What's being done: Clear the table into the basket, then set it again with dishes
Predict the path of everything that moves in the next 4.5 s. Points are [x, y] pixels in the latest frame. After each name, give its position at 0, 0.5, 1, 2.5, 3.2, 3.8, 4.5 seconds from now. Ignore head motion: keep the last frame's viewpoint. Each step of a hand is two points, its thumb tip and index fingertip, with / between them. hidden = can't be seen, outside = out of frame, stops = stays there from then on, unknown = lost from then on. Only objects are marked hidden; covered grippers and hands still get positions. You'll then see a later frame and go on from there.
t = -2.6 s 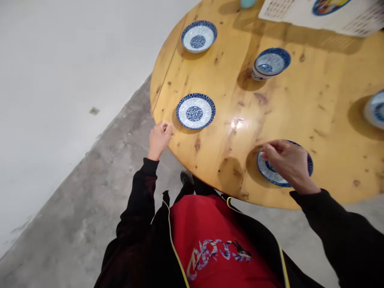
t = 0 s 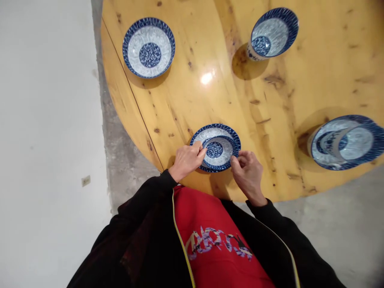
blue and white patterned bowl: [218, 150] [220, 149] [210, 150] stops
blue and white patterned bowl: [273, 34] [273, 34] [273, 34] [255, 40] [145, 44] [148, 49] [147, 48]
left hand: [205, 149]/[201, 153] [206, 149]/[203, 152] [175, 135]/[174, 142] [232, 46]/[229, 53] [128, 42]/[127, 49] [135, 44]/[137, 50] [133, 44]/[139, 46]
right hand: [231, 156]/[236, 156] [231, 155]/[237, 155] [251, 154]/[253, 155] [263, 61]/[257, 62] [163, 57]/[162, 57] [163, 63]/[162, 60] [161, 64]/[157, 59]

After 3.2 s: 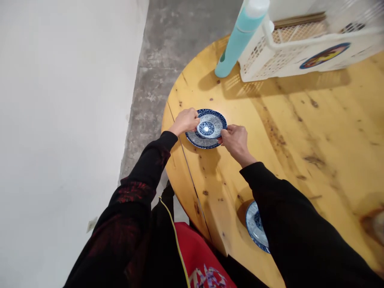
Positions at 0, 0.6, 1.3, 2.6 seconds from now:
left hand: [195, 121]/[195, 127] [197, 121]/[198, 125] [196, 121]/[198, 121] [231, 235]/[226, 236]

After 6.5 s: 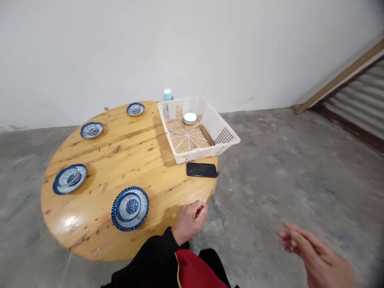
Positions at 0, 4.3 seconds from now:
small white saucer: [190, 118] [143, 154]
left hand: [204, 211]/[207, 217] [130, 155]/[132, 154]
right hand: [286, 230]/[281, 228] [140, 153]/[139, 155]

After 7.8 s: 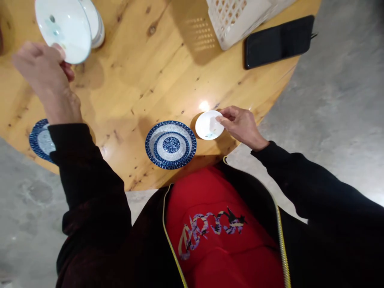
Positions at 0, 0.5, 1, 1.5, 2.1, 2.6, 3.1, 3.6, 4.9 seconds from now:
small white saucer: [63, 28] [91, 102] [110, 147] [120, 163] [112, 159] [109, 161] [113, 162] stops
small white saucer: [92, 22] [92, 22] [92, 22] [92, 22] [92, 22] [92, 22] [92, 22] [93, 32] [110, 107]
small white saucer: [98, 31] [98, 31] [98, 31] [98, 31] [98, 31] [98, 31] [98, 31] [97, 42] [113, 113]
left hand: [60, 48]/[55, 58] [82, 116]/[80, 127] [103, 158]/[103, 163] [108, 172]/[109, 178] [99, 165]/[98, 171] [94, 167]/[95, 169] [73, 141]/[79, 142] [84, 136]/[88, 138] unknown
right hand: [219, 118]/[219, 118] [221, 121]/[219, 120] [222, 121]/[222, 120] [197, 150]/[196, 147] [107, 164]/[114, 163] [104, 156]/[114, 158] unknown

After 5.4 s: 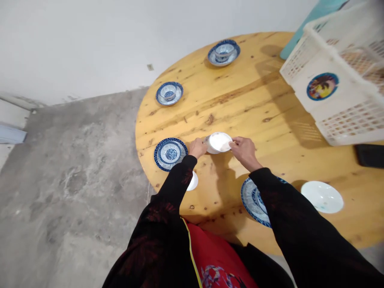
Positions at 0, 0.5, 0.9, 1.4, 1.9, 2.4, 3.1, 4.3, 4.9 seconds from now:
small white saucer: [221, 142] [200, 126] [183, 120] [167, 115] [165, 115] [163, 113] [160, 113] hidden [160, 114]
small white saucer: [212, 145] [171, 125] [131, 127] [131, 114] [146, 83] [161, 70] [182, 67] [202, 64] [203, 65]
left hand: [204, 145]/[205, 146] [164, 131]/[167, 133] [126, 130]/[129, 133] [127, 116]/[128, 118] [141, 85]/[141, 87] [157, 71]/[156, 72] [179, 67]/[178, 68] [199, 64]/[196, 65] [200, 64]/[198, 67]
right hand: [230, 143]/[227, 142] [208, 129]/[207, 129] unknown

